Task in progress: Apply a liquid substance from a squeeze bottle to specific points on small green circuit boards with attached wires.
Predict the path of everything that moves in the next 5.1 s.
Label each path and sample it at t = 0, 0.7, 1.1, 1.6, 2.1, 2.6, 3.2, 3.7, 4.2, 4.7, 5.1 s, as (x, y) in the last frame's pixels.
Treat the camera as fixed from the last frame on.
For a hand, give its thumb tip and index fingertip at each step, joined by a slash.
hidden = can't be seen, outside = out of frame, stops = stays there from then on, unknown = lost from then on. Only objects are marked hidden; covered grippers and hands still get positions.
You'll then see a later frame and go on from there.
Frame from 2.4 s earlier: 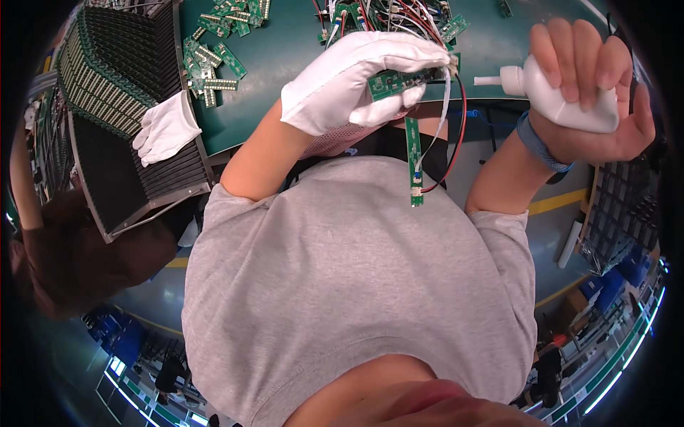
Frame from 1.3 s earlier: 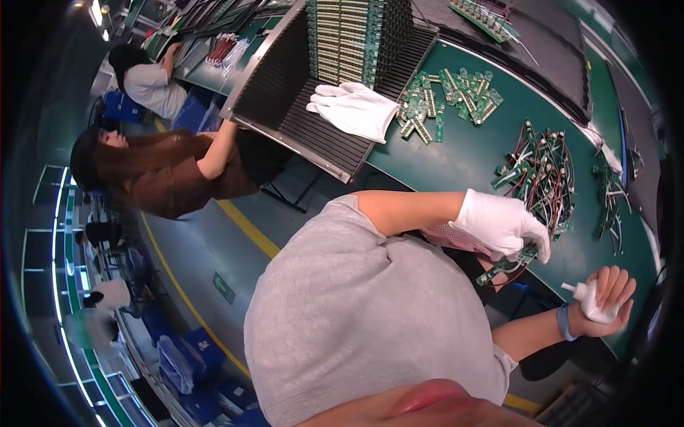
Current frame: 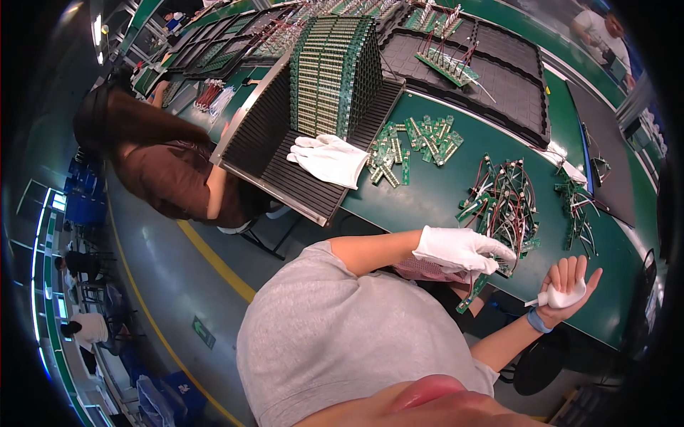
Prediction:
white squeeze bottle: (560, 296) (545, 289) (535, 283) (523, 274) (521, 271) (518, 274) (539, 286) (504, 283) (516, 275) (539, 262) (526, 256)
green circuit board pair with wires: (481, 280) (480, 271) (483, 283) (484, 285) (487, 284) (480, 284) (489, 271) (473, 253) (496, 241) (539, 224) (519, 224)
left hand: (493, 270)/(507, 260) (493, 254)/(500, 252) (490, 253)/(500, 256) (496, 252)/(500, 255) (493, 252)/(499, 254) (486, 256)/(492, 257) (499, 233)/(507, 235) (499, 219)/(510, 226) (495, 190)/(494, 208) (501, 231)/(512, 266) (494, 219)/(505, 237)
right hand: (599, 267)/(581, 274) (602, 268)/(566, 282) (585, 247)/(549, 270) (578, 253)/(548, 274) (571, 244)/(538, 262) (571, 259)/(541, 278) (565, 262)/(545, 246) (500, 254)/(495, 270) (525, 248)/(511, 262) (560, 238)/(539, 241) (544, 229)/(524, 235)

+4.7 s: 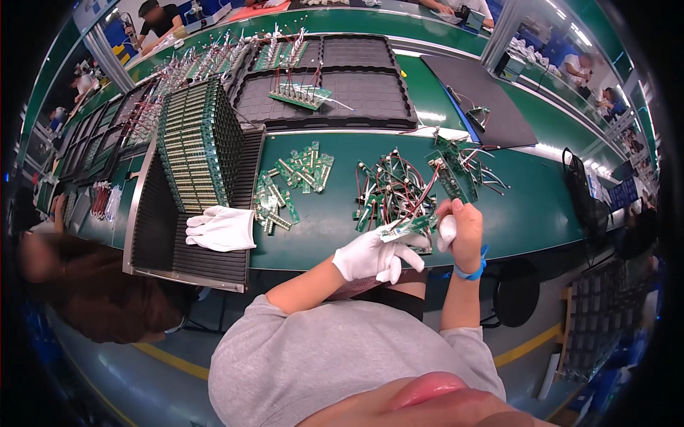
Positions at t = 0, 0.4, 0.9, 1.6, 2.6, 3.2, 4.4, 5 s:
white squeeze bottle: (447, 230) (432, 231) (400, 227) (423, 234) (434, 269) (443, 272) (447, 241) (475, 235)
green circuit board pair with wires: (430, 199) (411, 208) (371, 202) (394, 197) (418, 223) (374, 181) (395, 266) (402, 254)
left hand: (397, 223)/(424, 244) (386, 216)/(403, 225) (352, 213)/(368, 210) (356, 202)/(370, 199) (395, 217)/(405, 206) (360, 166)/(362, 152) (392, 241)/(403, 234) (394, 232)/(397, 226)
right hand: (456, 200)/(437, 212) (436, 200)/(421, 215) (403, 196)/(391, 213) (429, 201)/(415, 217) (438, 242)/(424, 248) (452, 245)/(438, 256) (486, 190)/(459, 230) (504, 192)/(489, 209)

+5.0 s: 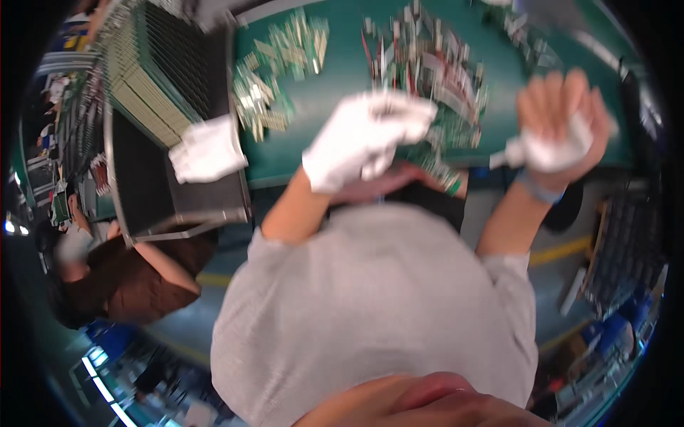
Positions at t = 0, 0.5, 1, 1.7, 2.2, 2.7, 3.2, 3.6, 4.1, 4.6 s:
white squeeze bottle: (547, 149) (467, 171) (449, 170) (442, 165) (494, 135) (504, 131) (491, 112) (499, 117) (511, 106) (527, 99)
green circuit board pair with wires: (436, 158) (421, 168) (406, 155) (410, 135) (386, 105) (387, 109) (380, 108) (394, 120) (398, 138) (397, 143)
left hand: (422, 126)/(425, 115) (417, 132)/(432, 119) (408, 99)/(419, 97) (387, 77)/(400, 72) (354, 53)/(371, 51) (353, 57)/(372, 57) (346, 56)/(368, 56) (365, 62)/(381, 66) (386, 72)/(405, 78) (389, 75)/(407, 80)
right hand: (592, 96)/(571, 115) (444, 147)/(450, 158) (424, 141)/(427, 159) (425, 135)/(420, 154) (516, 85)/(485, 97) (541, 88)/(507, 117) (509, 91)/(485, 97) (504, 99)/(485, 104) (523, 93)/(496, 88) (525, 98)/(532, 57)

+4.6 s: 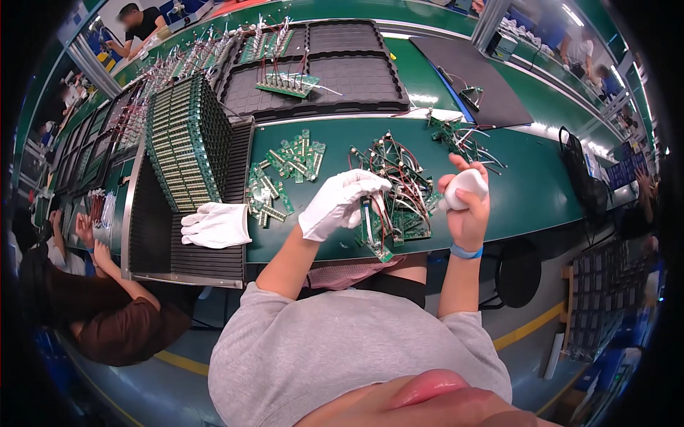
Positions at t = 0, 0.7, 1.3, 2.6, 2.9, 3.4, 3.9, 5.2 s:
white squeeze bottle: (464, 190) (460, 208) (463, 219) (457, 220) (456, 219) (454, 220) (463, 220) (485, 255)
green circuit board pair with wires: (374, 227) (380, 225) (396, 242) (416, 245) (416, 244) (417, 244) (414, 238) hidden
left hand: (372, 181)/(383, 185) (375, 181)/(385, 186) (388, 203)/(394, 203) (410, 210)/(418, 216) (409, 210)/(418, 216) (410, 230)/(420, 211) (404, 210)/(415, 214) (448, 96)/(441, 90)
right hand: (462, 189)/(468, 160) (491, 175)/(475, 197) (517, 174)/(479, 204) (493, 172)/(470, 209) (491, 172)/(468, 209) (491, 174)/(467, 209) (503, 187)/(480, 210) (511, 235)/(497, 249)

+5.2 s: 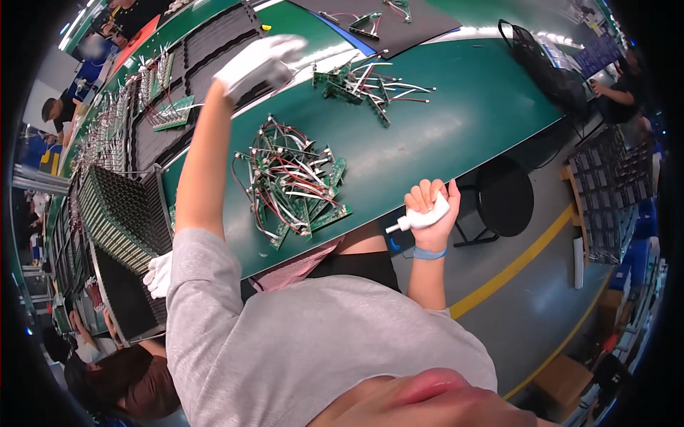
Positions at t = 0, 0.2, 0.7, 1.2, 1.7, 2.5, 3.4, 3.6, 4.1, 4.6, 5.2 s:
white squeeze bottle: (424, 215) (401, 208) (385, 220) (388, 221) (384, 217) (356, 212) (348, 209) (343, 209) (351, 212) (330, 230) (359, 219)
green circuit board pair with wires: hidden hidden (248, 160) (230, 186) (215, 242) (306, 248) (303, 247) (305, 242) (279, 235) (310, 211) (294, 210)
left hand: (301, 50)/(301, 44) (244, 131)/(239, 132) (245, 134)/(240, 145) (214, 145)/(217, 138) (180, 188)/(189, 182) (289, 197)/(297, 210) (289, 214)/(301, 197) (288, 207)/(294, 201) (256, 196)/(269, 197) (264, 190)/(282, 192) (277, 192)/(296, 199)
right hand: (455, 178)/(438, 203) (443, 175)/(418, 195) (412, 179)/(394, 208) (408, 174)/(398, 204) (421, 158)/(398, 199) (373, 187)/(375, 199) (386, 173)/(365, 194) (389, 174)/(361, 199) (358, 186)/(337, 184) (351, 191)/(335, 211) (367, 176)/(354, 200)

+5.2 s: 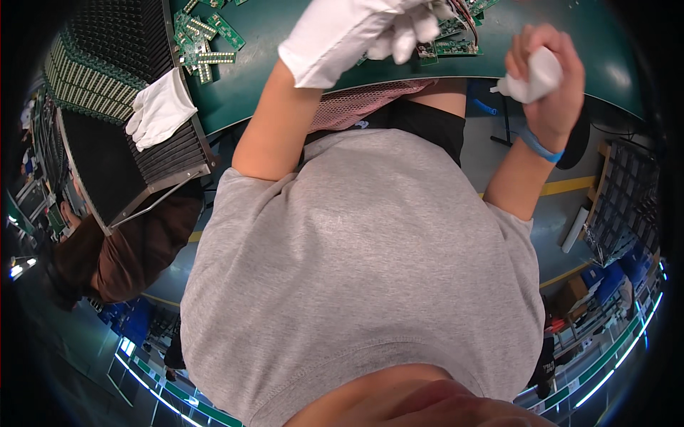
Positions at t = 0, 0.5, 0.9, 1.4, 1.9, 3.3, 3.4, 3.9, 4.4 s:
white squeeze bottle: (532, 77) (591, 74) (544, 45) (530, 38) (565, 34) (559, 116) (560, 120) (569, 107) (641, 164)
green circuit board pair with wires: (454, 15) (459, 63) (472, 66) (465, 63) (470, 63) hidden hidden hidden hidden
green circuit board pair with wires: hidden hidden hidden hidden hidden outside outside hidden (521, 62)
left hand: outside/(455, 2) (412, 17)/(434, 27) (443, 27)/(457, 34) (439, 26)/(441, 47) (461, 32)/(451, 50) outside outside unknown

